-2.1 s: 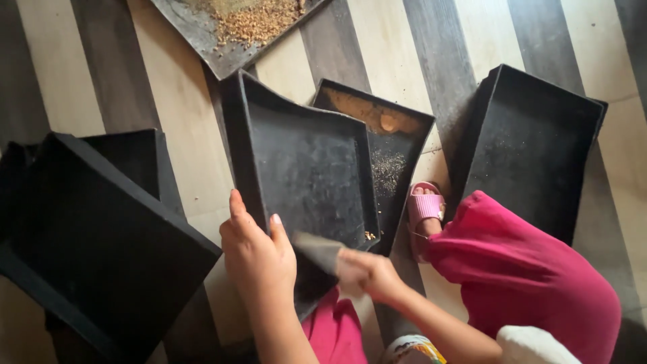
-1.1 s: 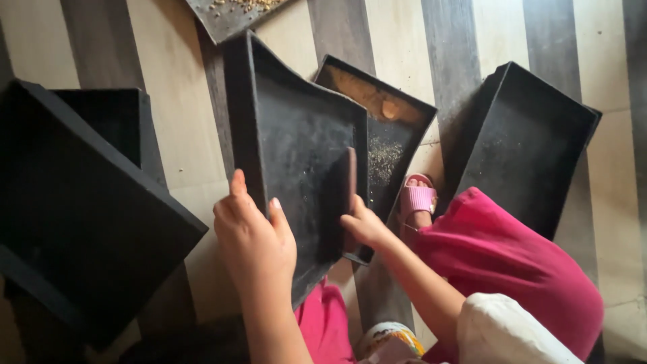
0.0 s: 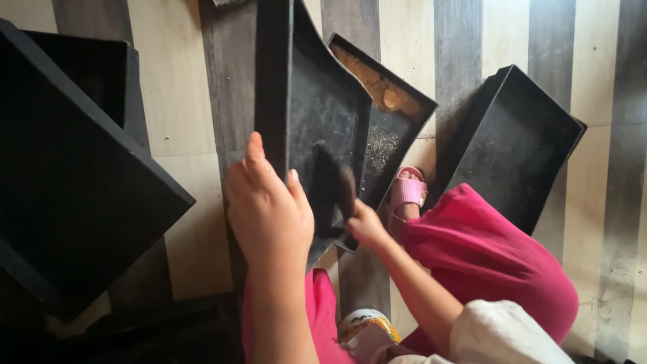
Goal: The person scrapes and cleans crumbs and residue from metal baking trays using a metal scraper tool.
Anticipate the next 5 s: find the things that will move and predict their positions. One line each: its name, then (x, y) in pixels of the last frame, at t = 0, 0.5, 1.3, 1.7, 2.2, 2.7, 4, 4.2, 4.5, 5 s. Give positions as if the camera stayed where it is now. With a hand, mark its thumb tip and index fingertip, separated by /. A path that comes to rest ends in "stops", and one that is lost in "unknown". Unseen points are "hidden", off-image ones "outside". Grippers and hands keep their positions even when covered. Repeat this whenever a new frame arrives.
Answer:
black rectangular baking tray: (311, 131) (309, 129) (377, 168) (355, 176) (351, 179) (343, 192) (332, 165) (340, 149) (294, 124) (270, 86)
metal scraper with brown handle: (339, 192) (357, 179) (584, 111) (584, 114) (417, 105) hidden (375, 60) (438, 33) (550, 66) (520, 78)
left hand: (291, 173)/(252, 133) (284, 171)/(246, 130) (352, 215)/(358, 215) (335, 240)/(353, 224) (329, 244)/(352, 224) (315, 236)/(327, 219) (309, 211)/(312, 193) (310, 202)/(319, 182) (278, 205)/(255, 183) (250, 194)/(220, 195)
right hand: (347, 222)/(340, 207) (352, 194)/(351, 183) (508, 150)/(526, 131) (516, 151)/(525, 137) (407, 155)/(411, 143) (422, 233)/(416, 202) (397, 91)/(397, 64) (445, 82)/(462, 52) (508, 109)/(539, 89) (505, 103)/(515, 86)

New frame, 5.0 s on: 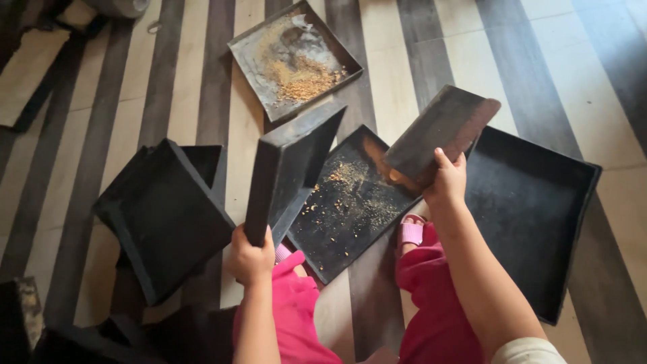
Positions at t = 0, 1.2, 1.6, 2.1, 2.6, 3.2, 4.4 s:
black rectangular baking tray: (291, 172) (176, 357) outside (134, 331) stops
metal scraper with brown handle: (441, 134) hidden (417, 144) (388, 151) (424, 164) (443, 155) (448, 149)
left hand: (264, 224)/(247, 224) outside outside (268, 359)/(262, 348) (421, 258)/(414, 244) (436, 254)/(422, 239) (439, 265)/(425, 248)

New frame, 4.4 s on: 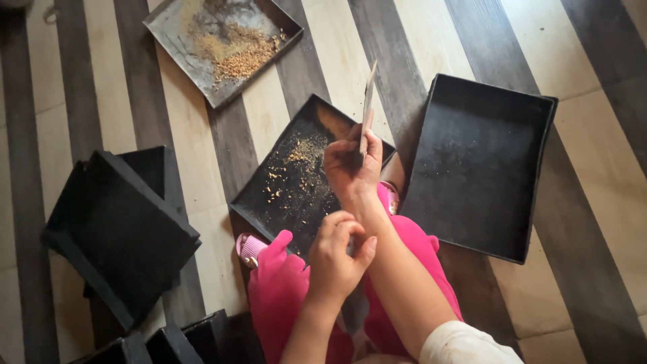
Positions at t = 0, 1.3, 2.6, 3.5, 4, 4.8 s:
metal scraper with brown handle: (368, 111) (365, 109) (358, 114) (342, 116) (336, 119) (321, 129)
left hand: (373, 239)/(356, 226) (375, 237)/(355, 227) (365, 251)/(346, 234) (363, 245)/(344, 227) (364, 254)/(344, 235) (358, 249)/(338, 234)
right hand: (367, 129)/(367, 125) (365, 128)/(365, 130) (358, 134)/(357, 137) (345, 137)/(335, 136) (342, 139)/(333, 141) (333, 142)/(328, 141)

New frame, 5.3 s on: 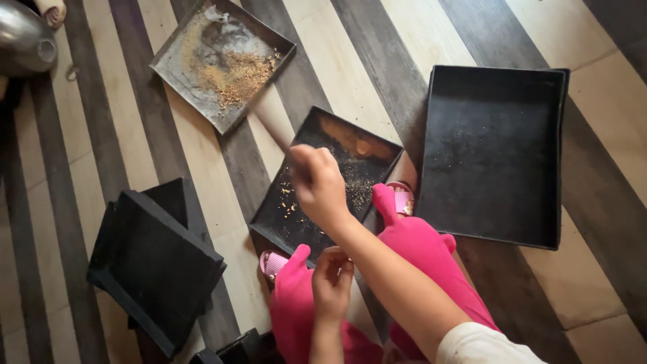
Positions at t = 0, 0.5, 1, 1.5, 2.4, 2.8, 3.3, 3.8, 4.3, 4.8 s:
metal scraper with brown handle: (278, 129) (222, 229) (221, 236) (217, 246) (216, 261) (214, 267) (218, 268) (217, 262) (218, 257) (222, 252)
left hand: (351, 262)/(347, 255) (314, 271)/(327, 237) (317, 272)/(323, 234) (319, 275)/(325, 237) (323, 276)/(326, 239) (326, 275)/(326, 236) (331, 276)/(329, 242) (331, 274)/(324, 240) (333, 273)/(325, 240) (338, 272)/(328, 244)
right hand: (297, 170)/(302, 153) (264, 237)/(241, 229) (264, 243)/(239, 238) (264, 249)/(239, 244) (269, 257)/(243, 254) (270, 259)/(243, 257) (274, 260)/(247, 259) (271, 256)/(247, 254) (272, 250)/(250, 248) (275, 248)/(254, 244)

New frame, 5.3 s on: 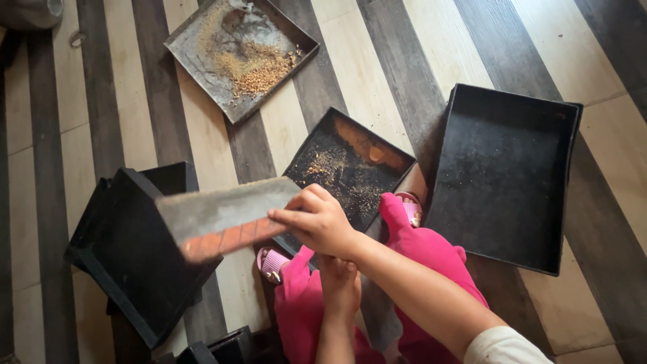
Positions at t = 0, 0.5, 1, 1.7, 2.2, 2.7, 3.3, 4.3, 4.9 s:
metal scraper with brown handle: (231, 218) (319, 128) (316, 140) (312, 143) (312, 145) (317, 144) (316, 150) stops
left hand: (347, 262)/(332, 232) (385, 269)/(367, 253) (375, 265)/(362, 254) (370, 262)/(354, 249) (365, 264)/(357, 257) (364, 263)/(357, 251) (359, 261)/(332, 233) (360, 263)/(344, 244) (358, 261)/(342, 241)
right hand: (283, 226)/(269, 216) (324, 163)/(325, 150) (326, 158)/(326, 150) (323, 163)/(324, 152) (321, 164)/(322, 153) (331, 158)/(328, 154) (328, 161)/(322, 160) stops

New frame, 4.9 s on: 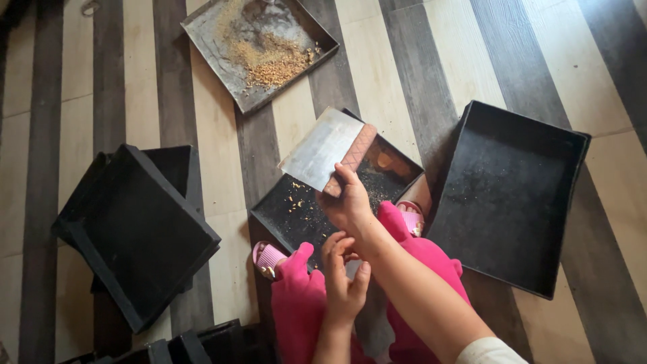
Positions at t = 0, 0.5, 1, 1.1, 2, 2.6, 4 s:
left hand: (365, 262)/(350, 241) (358, 257)/(345, 238) (360, 256)/(347, 235) (361, 257)/(352, 239) (372, 257)/(361, 243) (369, 258)/(355, 231) (377, 262)/(363, 249)

